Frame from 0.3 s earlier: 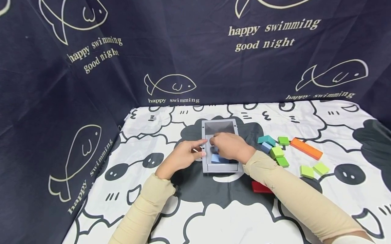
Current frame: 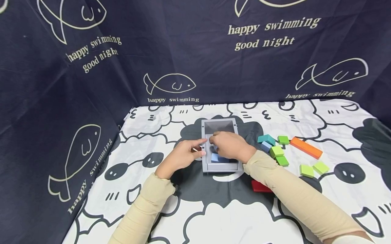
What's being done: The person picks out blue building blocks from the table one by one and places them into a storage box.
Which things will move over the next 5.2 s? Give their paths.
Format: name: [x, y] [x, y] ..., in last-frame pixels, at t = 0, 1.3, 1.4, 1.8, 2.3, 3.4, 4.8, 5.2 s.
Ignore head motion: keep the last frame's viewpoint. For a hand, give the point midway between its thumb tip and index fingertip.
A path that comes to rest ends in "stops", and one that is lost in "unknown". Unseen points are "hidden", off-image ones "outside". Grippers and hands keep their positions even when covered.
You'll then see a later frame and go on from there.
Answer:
small light blue square block: [266, 145] [266, 145] [266, 145] [266, 145] [266, 145] [264, 145] [264, 140] [260, 132]
right hand: [219, 147] [242, 129] [246, 130] [258, 135] [264, 142] [265, 147] [264, 142] [259, 133]

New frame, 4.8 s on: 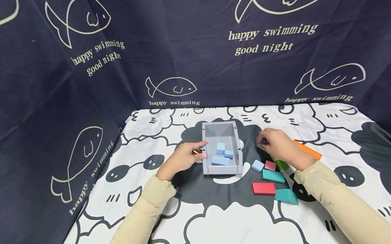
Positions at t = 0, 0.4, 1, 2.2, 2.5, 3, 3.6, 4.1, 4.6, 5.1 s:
small light blue square block: [263, 142] [260, 134] [248, 130] [221, 141] [219, 146] [218, 152] stops
right hand: [264, 144] [259, 135] [248, 131] [221, 143] [219, 148] [222, 153] [222, 155] stops

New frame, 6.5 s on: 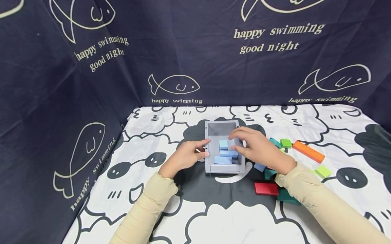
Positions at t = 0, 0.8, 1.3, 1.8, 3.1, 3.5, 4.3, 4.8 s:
small light blue square block: [260, 167] [260, 167] [260, 167] [260, 167] [258, 163] [258, 160] [256, 142] [243, 128]
right hand: [234, 145] [254, 151] [259, 159] [259, 163] [260, 166] [260, 163] [259, 141] [243, 129]

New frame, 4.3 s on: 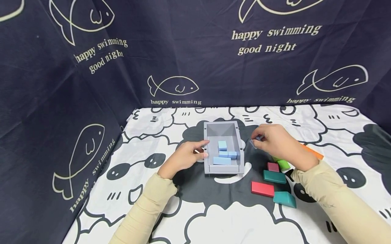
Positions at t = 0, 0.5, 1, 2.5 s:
small light blue square block: [254, 142] [241, 129] [219, 131] hidden
right hand: [257, 141] [242, 130] [219, 133] [215, 151]

